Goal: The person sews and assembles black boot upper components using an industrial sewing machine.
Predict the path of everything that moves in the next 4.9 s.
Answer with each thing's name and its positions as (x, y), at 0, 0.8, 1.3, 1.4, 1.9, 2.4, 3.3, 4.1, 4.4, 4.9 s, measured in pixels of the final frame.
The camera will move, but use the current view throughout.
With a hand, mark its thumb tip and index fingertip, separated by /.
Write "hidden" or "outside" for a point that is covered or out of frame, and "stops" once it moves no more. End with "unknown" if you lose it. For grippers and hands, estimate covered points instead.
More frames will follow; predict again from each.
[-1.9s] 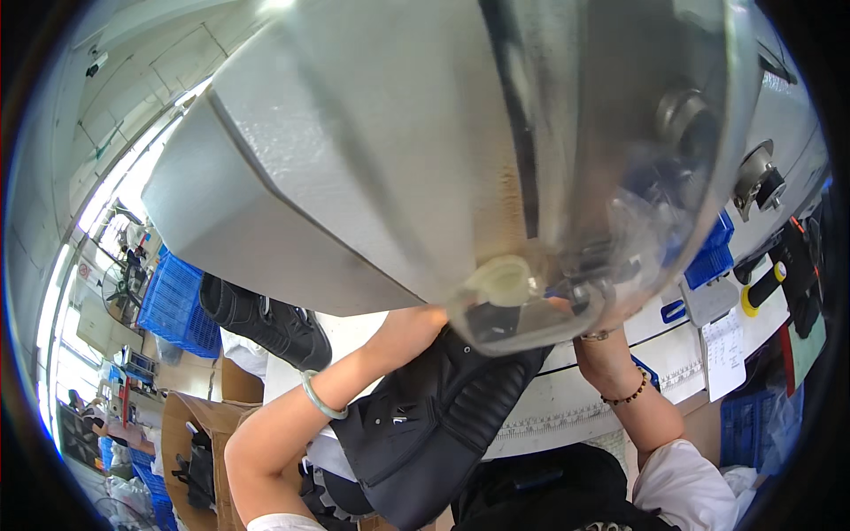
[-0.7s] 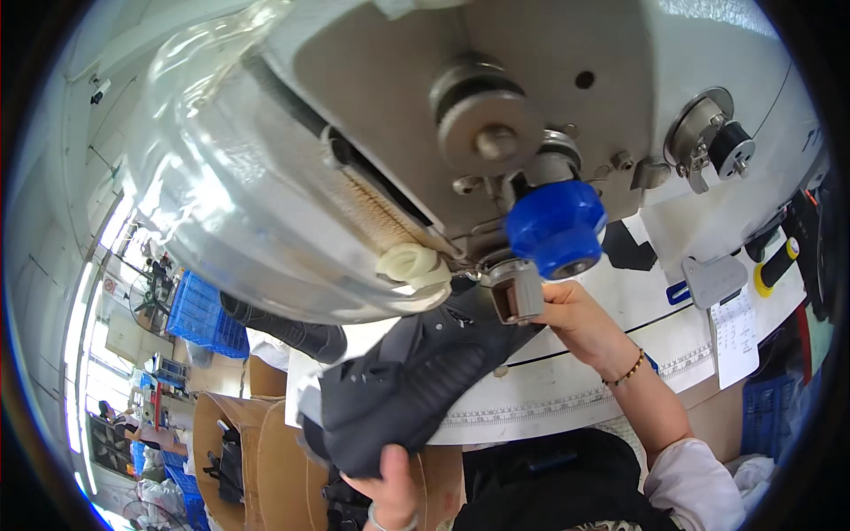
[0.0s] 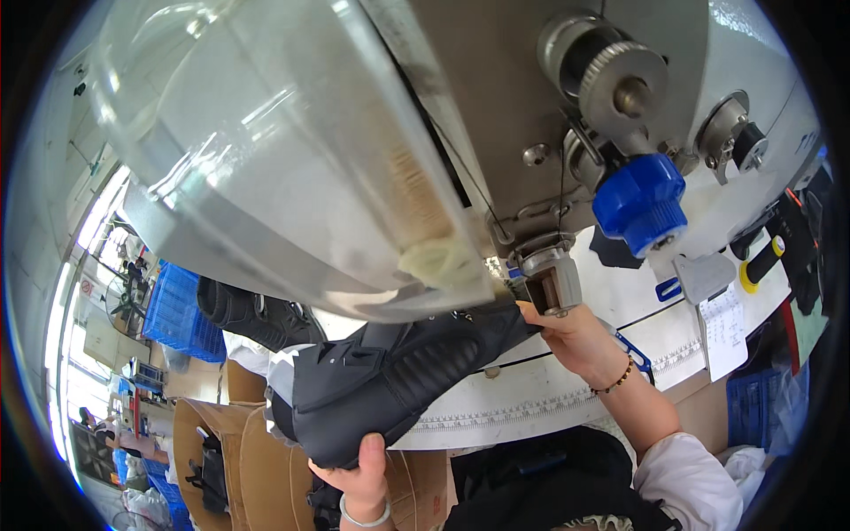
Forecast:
black boot upper with buckle straps: (396, 369) (390, 345) (390, 347) (389, 347) (389, 349) (385, 339) (386, 356) (401, 364) stops
left hand: (374, 439)/(312, 416) (476, 368)/(475, 340) (476, 349)/(479, 321) (478, 347)/(481, 321) (495, 337)/(487, 319) (487, 327)/(481, 312) (474, 367)/(488, 325) (479, 368)/(485, 332) (492, 375)/(484, 327) (486, 374)/(490, 332)
right hand: (523, 302)/(506, 309) (510, 329)/(491, 310) (507, 328)/(489, 312) (508, 327)/(492, 313) (514, 322)/(496, 308) (508, 319)/(491, 307) (512, 357)/(496, 333) (500, 344)/(482, 327) (499, 341)/(481, 320) (504, 343)/(483, 327)

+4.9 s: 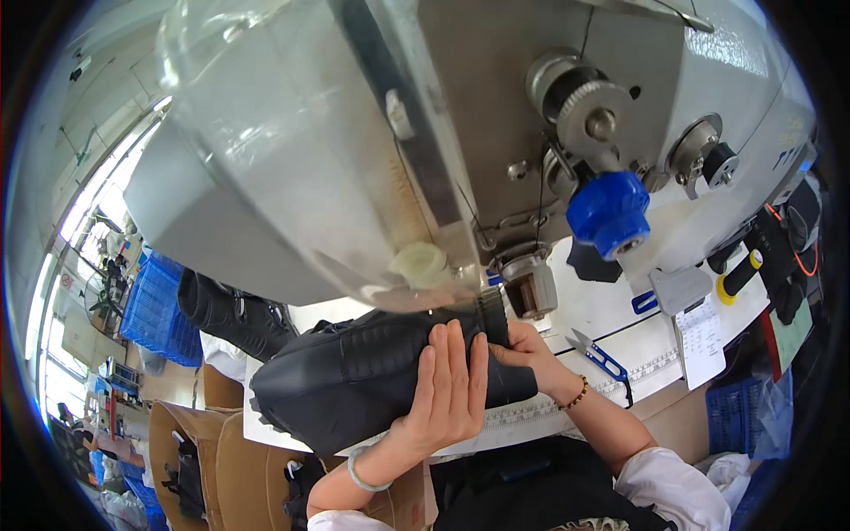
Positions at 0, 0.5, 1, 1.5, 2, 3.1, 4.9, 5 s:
left hand: (467, 380)/(470, 339) (462, 376)/(467, 331) (468, 399)/(465, 335) (468, 390)/(455, 333) (479, 391)/(462, 336) (476, 382)/(464, 325) (489, 374)/(477, 327) (489, 375)/(478, 328)

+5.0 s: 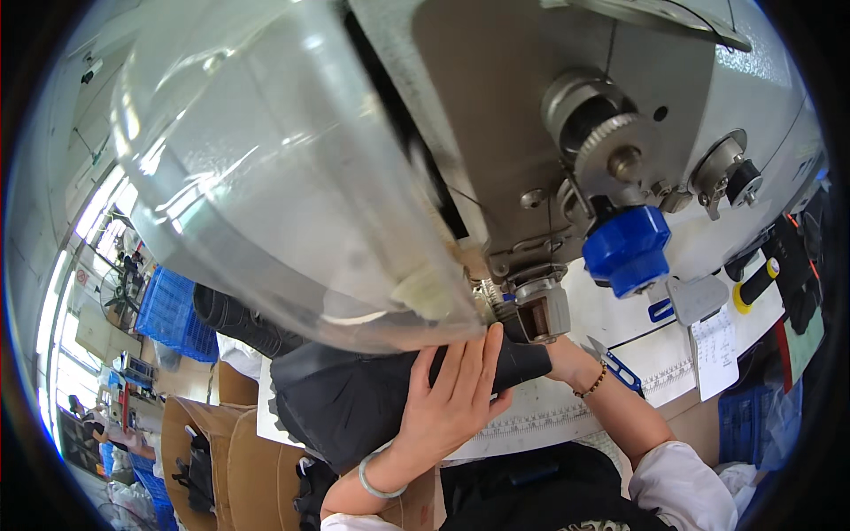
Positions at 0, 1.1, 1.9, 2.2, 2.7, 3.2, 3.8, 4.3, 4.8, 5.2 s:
black boot upper with buckle straps: (396, 380) (394, 366) (398, 362) (396, 363) (396, 374) (396, 381) (399, 364) (399, 358) stops
left hand: (502, 381)/(492, 335) (495, 379)/(486, 326) (496, 382)/(485, 328) (492, 380)/(471, 325) (507, 378)/(475, 333) (507, 378)/(473, 336) (501, 379)/(468, 331) (499, 379)/(465, 332) (489, 379)/(465, 312) (495, 377)/(471, 320)
right hand: (507, 352)/(491, 345) (503, 348)/(485, 335) (501, 341)/(484, 333) (498, 344)/(482, 332) (504, 336)/(488, 327) (509, 341)/(492, 328) (505, 341)/(489, 330) (505, 341)/(489, 334) (506, 338)/(491, 323) (504, 342)/(490, 326)

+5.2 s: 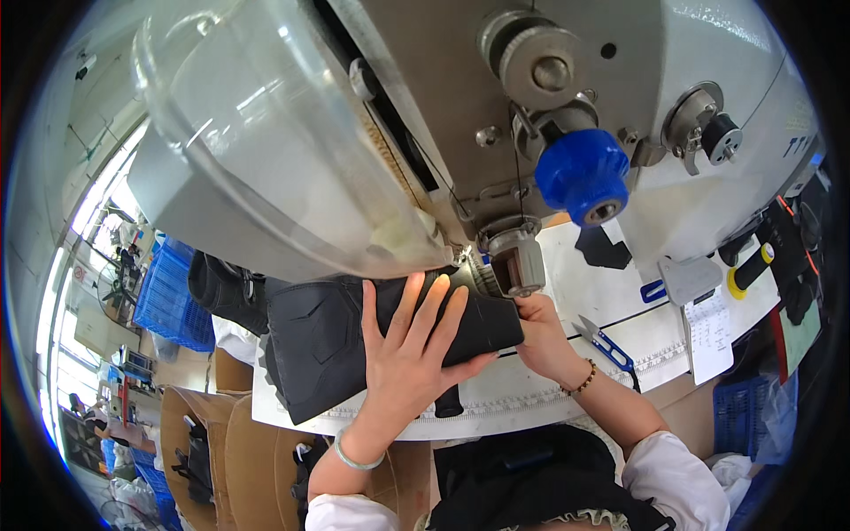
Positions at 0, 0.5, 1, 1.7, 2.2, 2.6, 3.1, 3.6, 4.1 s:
left hand: (484, 354)/(458, 295) (486, 357)/(456, 309) (485, 350)/(454, 302) (476, 355)/(476, 315) (476, 359)/(476, 318) (474, 357)/(474, 318) (309, 345)/(269, 339) (313, 344)/(270, 337) (320, 336)/(275, 330)
right hand: (492, 318)/(479, 302) (495, 330)/(477, 313) (493, 325)/(478, 305) (501, 337)/(485, 303) (502, 332)/(482, 305) (503, 320)/(481, 304) (506, 317)/(484, 301) (507, 324)/(487, 309) (511, 311)/(488, 293)

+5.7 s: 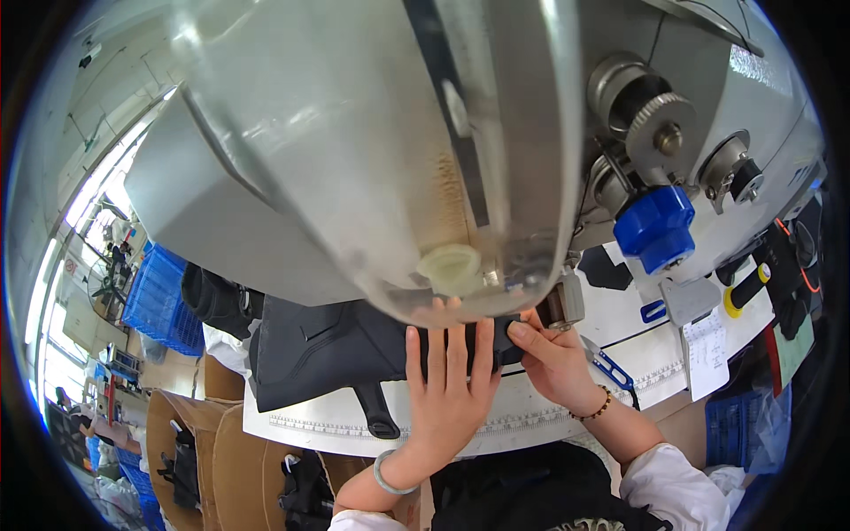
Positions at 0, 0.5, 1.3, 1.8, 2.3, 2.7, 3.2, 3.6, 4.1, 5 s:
black boot upper with buckle straps: (382, 342) (376, 329) (386, 325) (404, 311) (405, 315) (412, 314) (408, 326) (411, 322) stops
left hand: (492, 367)/(480, 321) (477, 371)/(468, 318) (467, 358)/(481, 329) (452, 381)/(480, 324) (504, 358)/(492, 319) (495, 346)/(494, 316) (499, 340)/(502, 343) (499, 338)/(501, 337) (481, 340)/(485, 342) (468, 332)/(471, 326)
right hand: (519, 327)/(499, 320) (504, 327)/(490, 322) (492, 369)/(485, 347) (494, 379)/(487, 351) (510, 388)/(493, 351) (536, 386)/(513, 333) (525, 260)/(518, 261) (519, 260)/(517, 268) (533, 262)/(525, 257) (540, 275)/(521, 269)

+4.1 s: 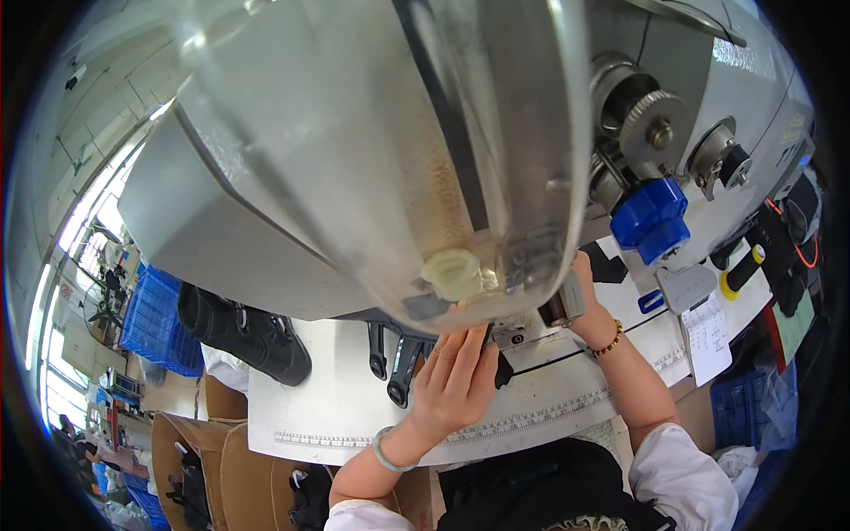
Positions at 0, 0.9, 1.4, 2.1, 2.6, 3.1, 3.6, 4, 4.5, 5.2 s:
black boot upper with buckle straps: (417, 329) (415, 332) (401, 318) (402, 316) (401, 311) (398, 305) (400, 305) (398, 320) (394, 326) (390, 334)
left hand: (482, 343)/(487, 344) (469, 335)/(472, 329) (446, 323)/(441, 345) (444, 323)/(449, 300) (439, 317)/(450, 302) (434, 315)/(449, 296) (435, 320)/(452, 296) (454, 327)/(463, 301) (451, 348)/(449, 308) (442, 348)/(454, 321)
right hand: (529, 261)/(521, 257) (537, 274)/(518, 269) (543, 281)/(523, 276) (538, 284)/(521, 274) (529, 281)/(518, 271) (538, 280)/(523, 267) (535, 282)/(521, 272) (523, 258)/(513, 255) (496, 349)/(499, 327) (475, 343)/(467, 328)

